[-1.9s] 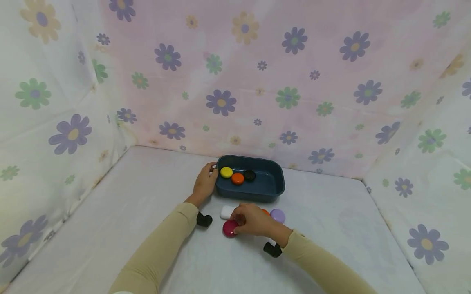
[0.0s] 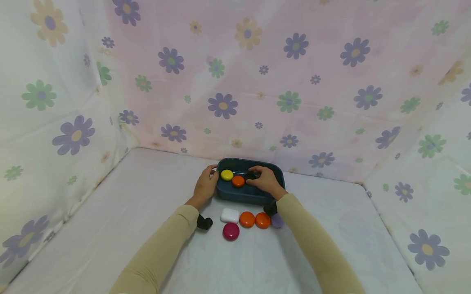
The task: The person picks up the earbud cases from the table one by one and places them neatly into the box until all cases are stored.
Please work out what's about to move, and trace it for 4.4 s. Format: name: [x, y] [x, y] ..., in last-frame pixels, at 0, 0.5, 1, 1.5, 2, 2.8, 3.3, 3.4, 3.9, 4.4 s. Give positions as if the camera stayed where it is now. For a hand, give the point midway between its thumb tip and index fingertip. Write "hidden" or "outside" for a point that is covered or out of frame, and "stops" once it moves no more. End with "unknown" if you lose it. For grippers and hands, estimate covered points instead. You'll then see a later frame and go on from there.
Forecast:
black round earbud case: [251, 177] [251, 178] [250, 178] [252, 178] [253, 184] [249, 225] [249, 233] stops
right hand: [243, 175] [243, 178] [243, 178] [243, 178] [246, 184] [244, 228] [243, 237] stops

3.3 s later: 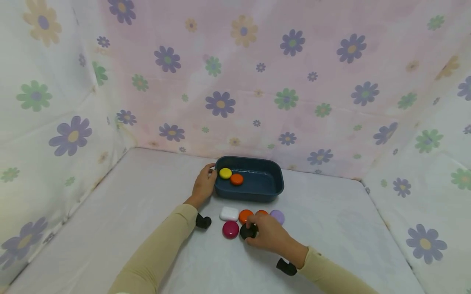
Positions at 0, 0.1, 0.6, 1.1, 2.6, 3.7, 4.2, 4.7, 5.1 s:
right hand: [242, 235] [242, 236] [241, 237] [241, 237] [233, 179] [229, 179] [230, 180] stops

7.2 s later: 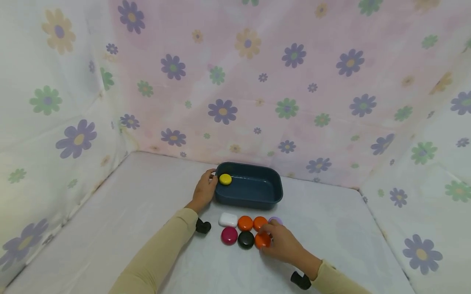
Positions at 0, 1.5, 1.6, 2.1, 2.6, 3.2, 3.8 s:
yellow round earbud case: [225, 179] [225, 179] [225, 179] [225, 178] [225, 179] [240, 179] [270, 214]
right hand: [255, 242] [220, 177] [220, 176] [218, 177] [218, 179] [233, 181] [264, 215]

